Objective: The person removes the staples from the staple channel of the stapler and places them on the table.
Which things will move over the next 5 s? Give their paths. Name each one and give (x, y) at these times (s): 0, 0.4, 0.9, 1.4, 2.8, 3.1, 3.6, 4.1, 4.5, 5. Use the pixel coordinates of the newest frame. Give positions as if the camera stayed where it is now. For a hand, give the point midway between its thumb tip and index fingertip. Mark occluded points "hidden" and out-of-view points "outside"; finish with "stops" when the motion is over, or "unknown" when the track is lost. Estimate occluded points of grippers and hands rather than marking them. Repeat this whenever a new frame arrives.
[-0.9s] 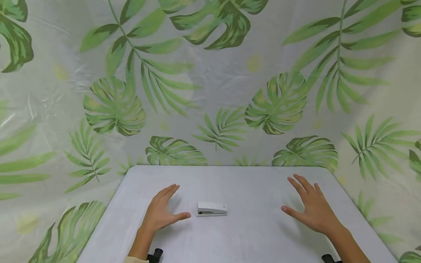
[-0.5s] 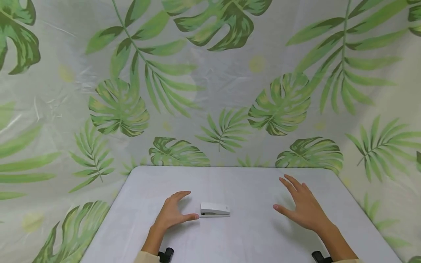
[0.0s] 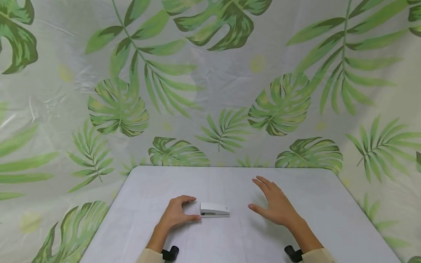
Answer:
right hand: (253, 191) (237, 195) (223, 200) (210, 206) (207, 201) (210, 199) (219, 196) (228, 194) (236, 194) (244, 195)

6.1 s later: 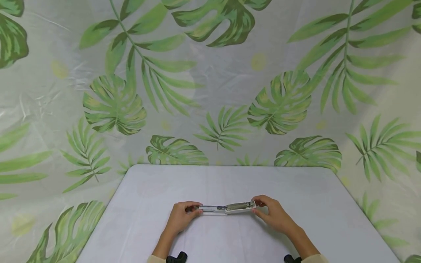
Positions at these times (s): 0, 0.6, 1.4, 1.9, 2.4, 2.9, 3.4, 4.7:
white stapler: (220, 210) (221, 211) (215, 212) (215, 212) (213, 212) (212, 212) (212, 212) (220, 211)
silver staple strip: hidden hidden (216, 208) (216, 207) (215, 208) (213, 207) (213, 207) (232, 197)
right hand: (254, 204) (248, 198) (222, 205) (221, 208) (219, 209) (217, 207) (218, 206) (236, 197)

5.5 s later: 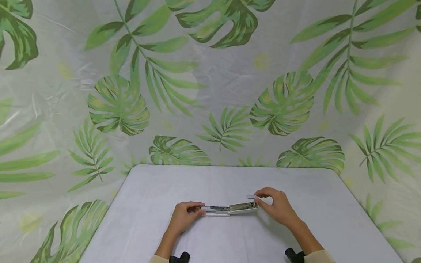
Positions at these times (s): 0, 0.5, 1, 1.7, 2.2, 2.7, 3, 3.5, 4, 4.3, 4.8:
silver staple strip: (253, 197) (261, 199) (264, 204) (267, 209) stops
right hand: (257, 196) (265, 199) (268, 203) (271, 207) (271, 210) (272, 210) (272, 210) (275, 202) (269, 195) (262, 192) (244, 193)

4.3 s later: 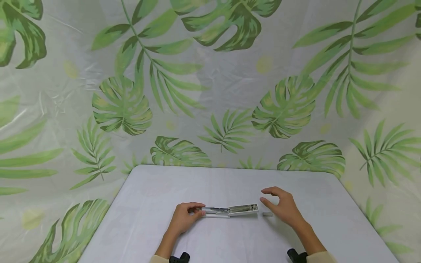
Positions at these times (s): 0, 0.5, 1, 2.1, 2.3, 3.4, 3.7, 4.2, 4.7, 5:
white stapler: (224, 213) (223, 213) (223, 213) (211, 213) (210, 213) (209, 213) (209, 213) (208, 214) (211, 213) (213, 213)
right hand: (263, 194) (245, 194) (228, 199) (214, 210) (214, 211) (209, 208) (209, 207) (210, 207) (212, 207) (214, 205)

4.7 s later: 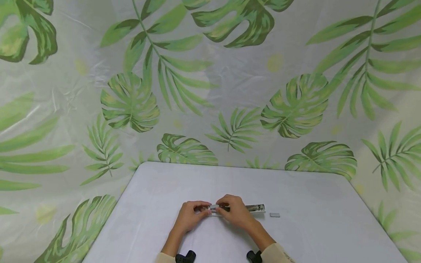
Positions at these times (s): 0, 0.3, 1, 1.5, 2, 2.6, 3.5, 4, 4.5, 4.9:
white stapler: (217, 213) (220, 212) (226, 212) (229, 212) stops
silver staple strip: (215, 206) (216, 205) (226, 201) (237, 197) (252, 195) (272, 197) (287, 206) (287, 212) stops
right hand: (218, 206) (220, 204) (230, 200) (241, 197) (256, 196) (275, 196) (291, 205) (292, 210) stops

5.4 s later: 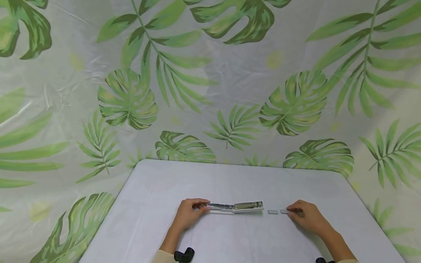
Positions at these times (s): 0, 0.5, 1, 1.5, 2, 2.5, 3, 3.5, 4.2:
white stapler: (228, 209) (228, 209) (228, 209) (228, 210) (228, 210) (227, 210) (216, 211) stops
right hand: (289, 211) (291, 205) (278, 192) (259, 188) (240, 189) (223, 194) (214, 200) (214, 204) (216, 206)

